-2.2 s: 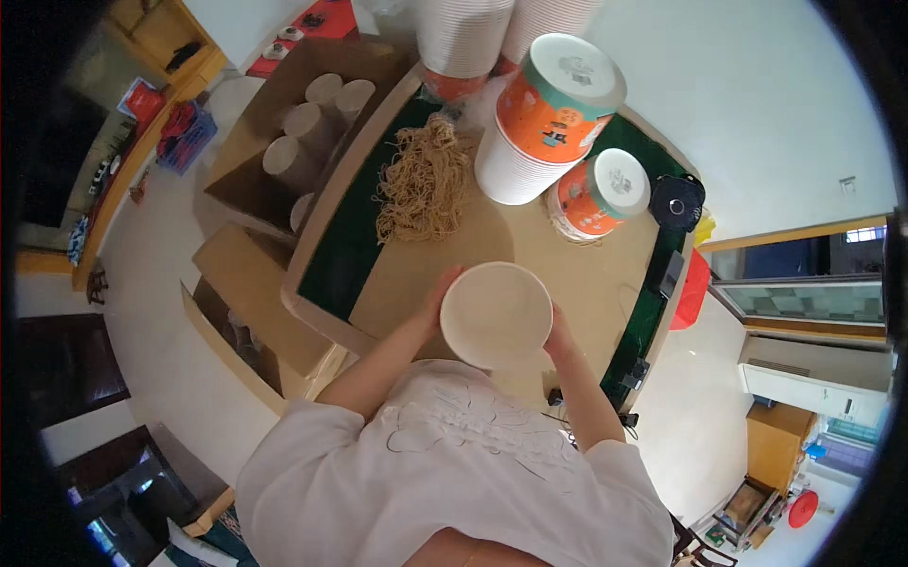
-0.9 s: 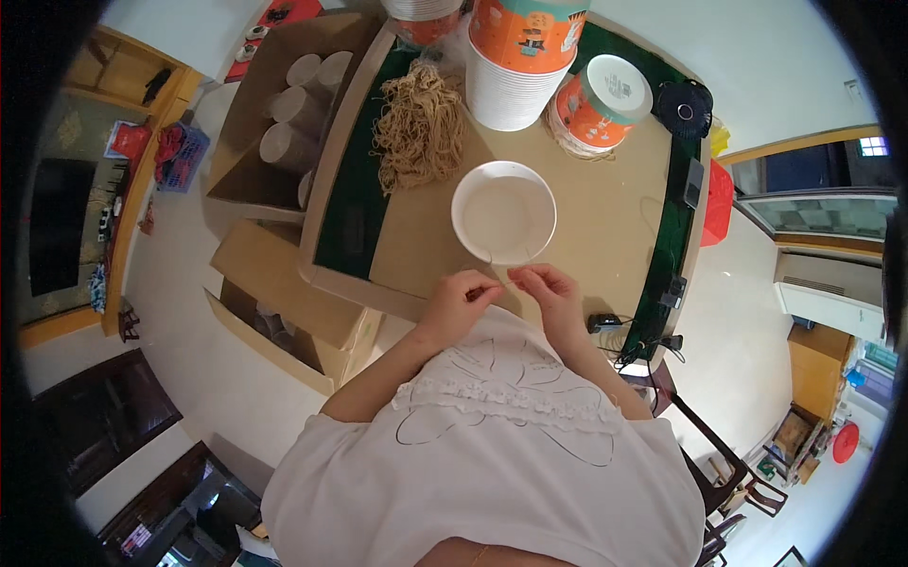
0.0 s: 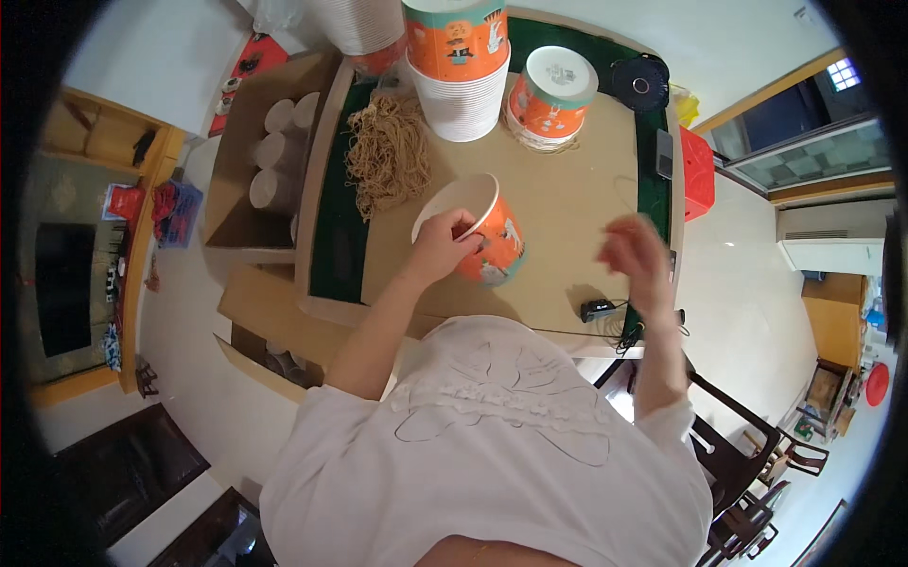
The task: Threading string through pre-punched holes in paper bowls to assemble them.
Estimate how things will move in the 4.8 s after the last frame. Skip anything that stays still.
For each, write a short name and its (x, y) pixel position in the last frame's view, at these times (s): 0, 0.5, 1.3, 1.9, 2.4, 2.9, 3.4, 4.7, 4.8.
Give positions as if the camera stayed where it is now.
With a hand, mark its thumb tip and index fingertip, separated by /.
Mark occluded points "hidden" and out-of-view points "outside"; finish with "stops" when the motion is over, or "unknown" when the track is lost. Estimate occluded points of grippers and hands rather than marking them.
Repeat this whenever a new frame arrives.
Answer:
piece of tan string: (481, 258) (485, 235) (500, 243) (513, 257) (500, 275) (499, 281) (496, 250) (503, 253) (504, 254)
left hand: (477, 239)/(474, 232) (478, 238)/(479, 228) (496, 249)/(506, 243) (511, 251)/(506, 248) (502, 240)/(508, 243) (498, 240)/(499, 244) (510, 258)/(506, 251) (503, 252)/(503, 253) (502, 253)/(503, 252)
right hand: (613, 239)/(609, 229) (507, 243)/(507, 241) (508, 238)/(513, 238) (520, 249)/(527, 247) (500, 277)/(496, 273) (507, 239)/(509, 235) (508, 236)/(505, 232) (513, 255)/(511, 249) (512, 256)/(511, 250)

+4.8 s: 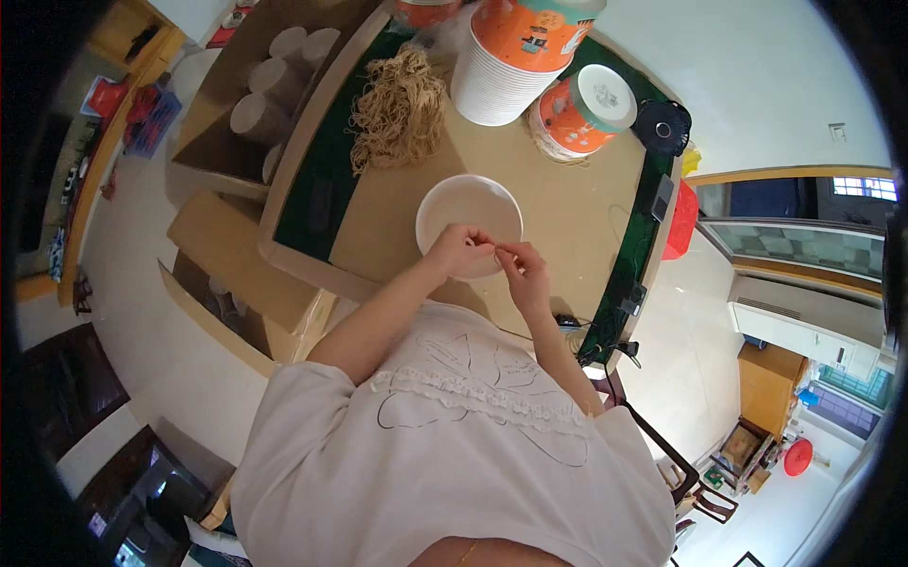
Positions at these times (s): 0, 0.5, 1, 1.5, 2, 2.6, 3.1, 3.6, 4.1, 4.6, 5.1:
orange paper bowl: (468, 224) (468, 224) (468, 224) (468, 224) (468, 224) (489, 208) (494, 248) (491, 245) (458, 261) stops
piece of tan string: (494, 249) (496, 244) (486, 244) (481, 246) (504, 261) (475, 251) (477, 254) (507, 257) (520, 268) (503, 305) (500, 302)
left hand: (492, 248)/(492, 247) (491, 246)/(497, 240) (481, 227)/(480, 224) (480, 229)/(479, 228) (500, 263)/(495, 261) (460, 225)/(462, 229) (494, 220)/(492, 219) (498, 266)/(496, 259) (441, 269)/(448, 267) (459, 290)/(458, 284) (498, 276)/(496, 275)
right hand: (502, 254)/(502, 248) (502, 249)/(502, 246) (497, 253)/(499, 251) (501, 251)/(504, 249) (503, 263)/(506, 259) (496, 265)/(500, 263) (458, 264)/(456, 265) (529, 247)/(517, 252) (617, 265)/(614, 263) (528, 282)/(529, 280) (513, 280)/(514, 277)

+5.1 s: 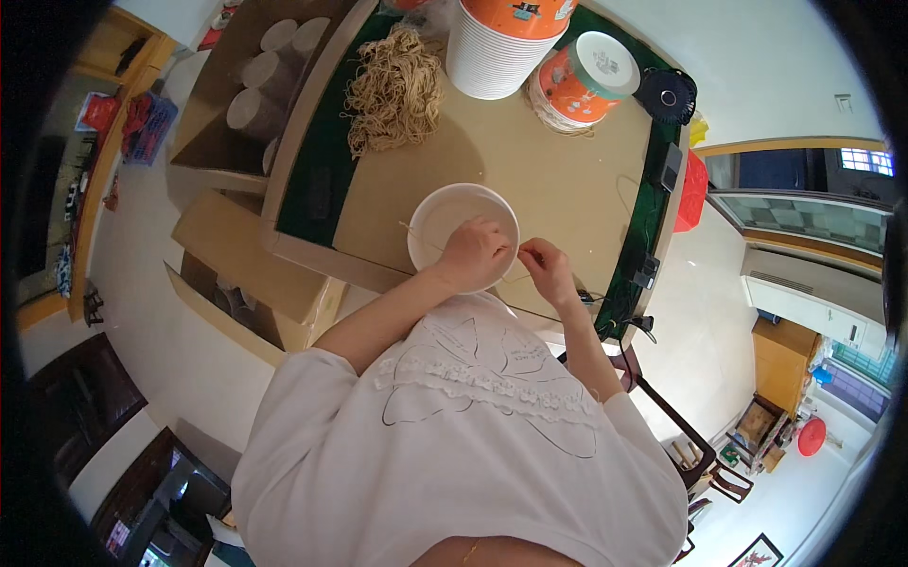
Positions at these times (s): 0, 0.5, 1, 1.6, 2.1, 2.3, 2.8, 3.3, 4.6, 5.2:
left hand: (505, 251)/(503, 251) (510, 248)/(505, 248) (516, 234)/(513, 237) (522, 240)/(518, 250) (519, 246)/(516, 248) (513, 246)/(507, 242) (512, 243)/(507, 240) (513, 241)/(505, 243) (525, 235)/(519, 256) (520, 232)/(514, 251)

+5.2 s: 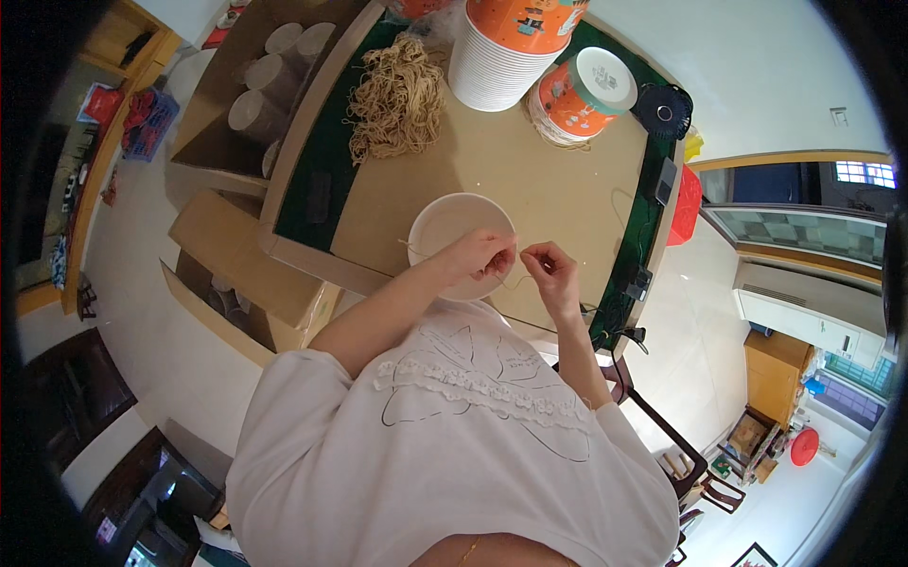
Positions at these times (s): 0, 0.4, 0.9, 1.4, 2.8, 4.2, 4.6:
orange paper bowl: (461, 245) (462, 245) (462, 245) (462, 245) (461, 241) (466, 217) (466, 217)
piece of tan string: (516, 281) (517, 282) (515, 282) (512, 282) (496, 240) stops
left hand: (516, 242)/(509, 261) (515, 244)/(508, 264) (513, 252)/(509, 260) (513, 253)/(511, 254) (491, 245)/(488, 241) (493, 230)/(492, 236) (495, 236)/(496, 238)
right hand: (524, 257)/(526, 255) (522, 258)/(525, 256) (520, 258)/(520, 256) (521, 253)/(519, 253) (513, 238)/(511, 235) (506, 242)/(504, 233) (506, 237)/(505, 234)

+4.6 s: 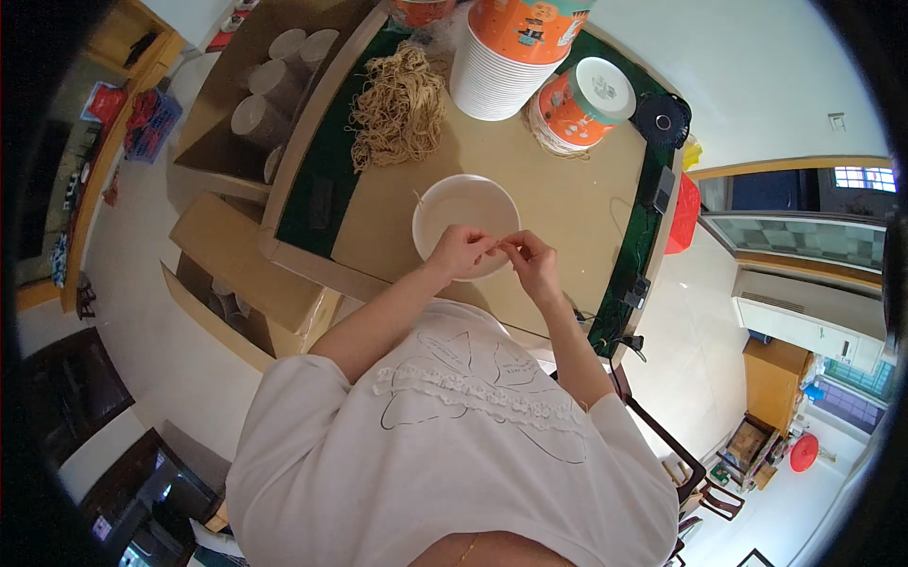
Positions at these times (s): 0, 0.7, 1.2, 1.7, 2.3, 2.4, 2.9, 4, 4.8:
orange paper bowl: (465, 225) (465, 225) (465, 225) (463, 227) (487, 248) (483, 246) (497, 235) (509, 249) (657, 64)
piece of tan string: (495, 247) (490, 246) (493, 248) (495, 248) (463, 226) (461, 223) (452, 212) hidden hidden
left hand: (494, 245)/(495, 246) (483, 234)/(481, 232) (492, 245)/(489, 244) (488, 247)/(486, 244) (518, 257)/(514, 258) (526, 261)/(520, 263) (456, 222)/(453, 209) (481, 204)/(479, 210) (627, 108)/(653, 62)
right hand: (505, 245)/(504, 242) (501, 251)/(503, 246) (502, 251)/(504, 247) (504, 253)/(504, 248) (525, 267)/(532, 239) (511, 264)/(517, 230) (520, 248)/(519, 235) (549, 239)/(542, 229) (685, 92)/(680, 76)

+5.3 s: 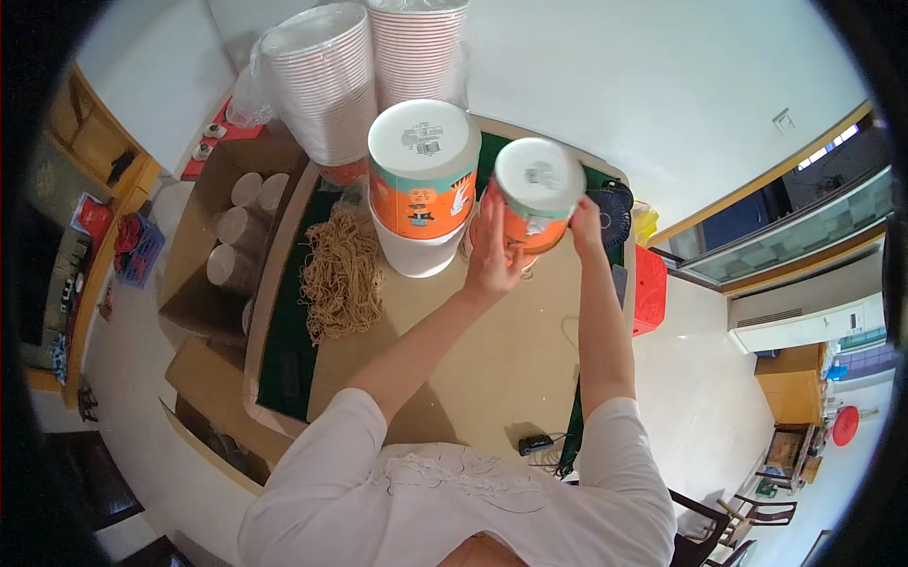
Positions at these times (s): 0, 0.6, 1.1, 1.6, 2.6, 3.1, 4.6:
orange paper bowl: (533, 196) (503, 237) stops
orange paper bowl: (423, 167) (423, 167) (436, 120) (436, 353) (389, 406) stops
orange paper bowl: hidden hidden (418, 228) (449, 424) (532, 332) (501, 349) (501, 349)
piece of tan string: hidden hidden hidden hidden hidden (384, 322) (427, 430)
left hand: (514, 249)/(494, 201) (372, 230)/(365, 212) (352, 109)/(339, 60) (339, 310)/(365, 280) (362, 303)/(359, 300) (375, 351)/(375, 347) (422, 416)/(420, 423)
right hand: (562, 203)/(555, 194) (519, 201)/(517, 168) (496, 192)/(519, 114) (508, 383)/(486, 368) (585, 332)/(585, 328) (511, 365)/(506, 358) (441, 434)/(437, 434)

